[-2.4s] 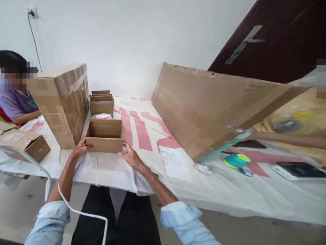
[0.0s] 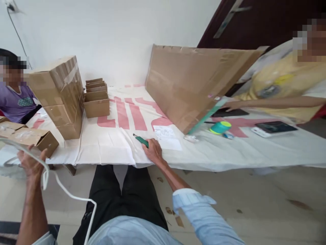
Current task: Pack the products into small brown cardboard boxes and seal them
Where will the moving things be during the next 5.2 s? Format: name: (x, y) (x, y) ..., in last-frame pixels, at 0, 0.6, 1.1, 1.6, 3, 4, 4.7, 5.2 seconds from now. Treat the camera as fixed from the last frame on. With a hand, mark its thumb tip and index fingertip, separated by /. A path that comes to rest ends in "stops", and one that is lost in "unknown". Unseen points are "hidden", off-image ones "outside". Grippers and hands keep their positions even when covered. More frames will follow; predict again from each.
green utility knife: (142, 141) (140, 141) (144, 146) (148, 143) stops
small brown cardboard box with taped flaps: (39, 143) (51, 145) (71, 152) (107, 150) (121, 148) (120, 150) (105, 147) (102, 148)
small white sticker: hidden hidden hidden hidden (107, 146) (106, 147) (179, 126) (165, 132)
left hand: (46, 148)/(37, 144) (60, 149)/(45, 141) (62, 154)/(50, 146) (91, 158)/(83, 142) (121, 163)/(111, 135) (120, 162)/(111, 136) (101, 154)/(91, 138) (102, 155)/(90, 137)
right hand: (143, 143)/(143, 142) (142, 145)/(142, 142) (146, 149)/(146, 147) (122, 150)/(122, 137) (107, 140)/(107, 143) (107, 143)/(107, 147) (178, 127)/(179, 130) (166, 134)/(164, 135)

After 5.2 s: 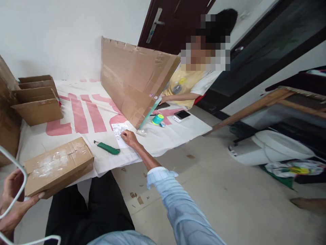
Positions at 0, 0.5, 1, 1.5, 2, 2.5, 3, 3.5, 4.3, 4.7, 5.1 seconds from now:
green utility knife: (107, 148) (107, 148) (107, 148) (108, 150) (109, 152) (81, 155) (54, 169) (68, 168) (90, 167) (95, 165) (99, 163)
small brown cardboard box with taped flaps: (59, 167) (59, 168) (63, 175) (64, 178) (63, 181) (63, 181) (63, 183) (57, 181) (49, 181) (52, 180) (55, 177)
red snack packet: hidden hidden hidden hidden hidden hidden hidden hidden hidden (51, 183) (62, 175)
left hand: (49, 193)/(25, 169) (48, 191)/(25, 171) (47, 200)/(28, 176) (48, 205)/(33, 180) (47, 207)/(34, 183) (48, 208)/(36, 179) (49, 207)/(37, 179) (44, 207)/(32, 179) (39, 207)/(19, 169) (42, 206)/(22, 169) (43, 205)/(22, 170)
right hand: (122, 136)/(122, 137) (122, 136)/(120, 139) (122, 137)/(120, 138) (82, 159)/(79, 158) (109, 157)/(110, 156) (78, 160)/(79, 157) (45, 175)/(51, 176) unknown

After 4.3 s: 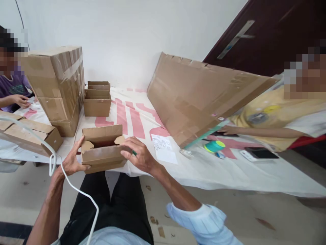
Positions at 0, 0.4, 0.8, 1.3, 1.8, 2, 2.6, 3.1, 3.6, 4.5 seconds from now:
green utility knife: (134, 154) (136, 155) (138, 156) stops
small brown cardboard box with taped flaps: (104, 150) (105, 150) (105, 150) (106, 151) (112, 147) stops
red snack packet: hidden (104, 152) (106, 152) (104, 145) (118, 118) (107, 108) (106, 113) (106, 105) (108, 102) (101, 113)
left hand: (90, 165)/(84, 135) (92, 166)/(85, 136) (91, 166)/(85, 137) (92, 164)/(85, 136) (88, 140)/(84, 118) (100, 121)/(96, 108) (98, 116)/(97, 114) (97, 110)/(96, 107) (98, 106)/(95, 100) (81, 157)/(79, 132)
right hand: (123, 151)/(119, 149) (114, 158)/(111, 162) (117, 151)/(119, 147) (116, 138)/(115, 139) (133, 105)/(136, 110) (129, 95)/(125, 101) (114, 112)/(117, 116) (117, 104)/(120, 111) (117, 107)/(118, 107) (107, 114)/(109, 115)

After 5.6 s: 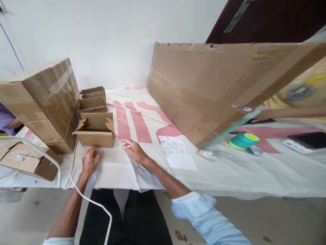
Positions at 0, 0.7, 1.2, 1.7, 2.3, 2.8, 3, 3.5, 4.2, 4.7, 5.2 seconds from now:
green utility knife: (147, 169) (140, 159) (141, 160) (142, 164) (141, 163) (142, 162) (143, 162) (143, 162) (152, 167) stops
small brown cardboard box with taped flaps: (95, 130) (93, 117) (95, 110) (93, 116) stops
small taped brown cardboard box: (31, 160) (31, 160) (31, 160) (31, 160) (47, 165) (88, 168) (93, 168) (107, 169) (115, 170) (110, 168) (113, 167)
small white sticker: hidden hidden hidden hidden hidden hidden hidden hidden (92, 177) (102, 175) hidden
left hand: (99, 155)/(97, 153) (102, 128)/(102, 133) (105, 120)/(103, 120) (95, 146)/(94, 139) (46, 166)/(42, 162) (68, 174)/(59, 158) (76, 180)/(66, 161) (86, 194)/(80, 161) (106, 198)/(91, 163) (113, 193)/(98, 164) (117, 192)/(100, 163)
right hand: (122, 147)/(119, 141) (142, 163)/(138, 157) (143, 162)/(138, 157) (143, 167)/(140, 162) (142, 166)/(141, 162) (143, 165)/(142, 160) (144, 165)/(143, 160) (145, 166)/(143, 161) (144, 152)/(141, 148) (100, 180)/(100, 179) (104, 175)/(103, 176)

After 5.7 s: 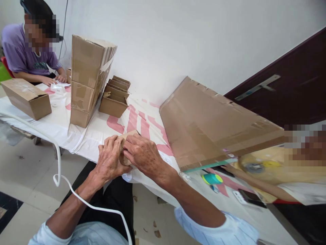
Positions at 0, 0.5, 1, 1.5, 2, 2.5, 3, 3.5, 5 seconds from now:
small white sticker: hidden hidden (125, 146) (157, 141) (180, 164) (169, 160) (165, 160) (165, 160) hidden
left hand: (130, 167)/(126, 139) (129, 164)/(126, 139) (129, 166)/(125, 140) (122, 159)/(116, 134) (120, 153)/(110, 129) (120, 152)/(110, 127) (121, 153)/(112, 128) (121, 152)/(112, 128) (125, 162)/(121, 135)
right hand: (126, 147)/(121, 146) (125, 148)/(123, 149) (128, 145)/(129, 151) (163, 138)/(158, 143) (182, 163)/(178, 166) (170, 162)/(167, 162) (167, 162)/(163, 163) (167, 161)/(164, 164) (119, 147)/(118, 145)

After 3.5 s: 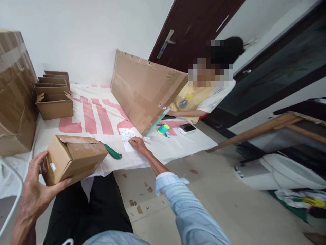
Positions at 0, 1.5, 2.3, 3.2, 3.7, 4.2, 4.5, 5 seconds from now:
small taped brown cardboard box: (74, 159) (69, 167) (70, 169) (73, 170) (73, 170) (73, 171) (74, 171) (76, 169)
left hand: (69, 175)/(49, 152) (80, 180)/(61, 155) (82, 184)/(62, 157) (84, 183)/(64, 157) (83, 183)/(64, 157) (84, 183)/(64, 157) (84, 183)/(66, 157) (85, 182)/(68, 155)
right hand: (130, 141)/(129, 144) (66, 169)/(64, 168) (68, 171)/(62, 170) (69, 170)/(66, 169) (67, 171)/(65, 171) (67, 170)/(66, 173) (72, 170)/(72, 173) (76, 164)/(74, 170)

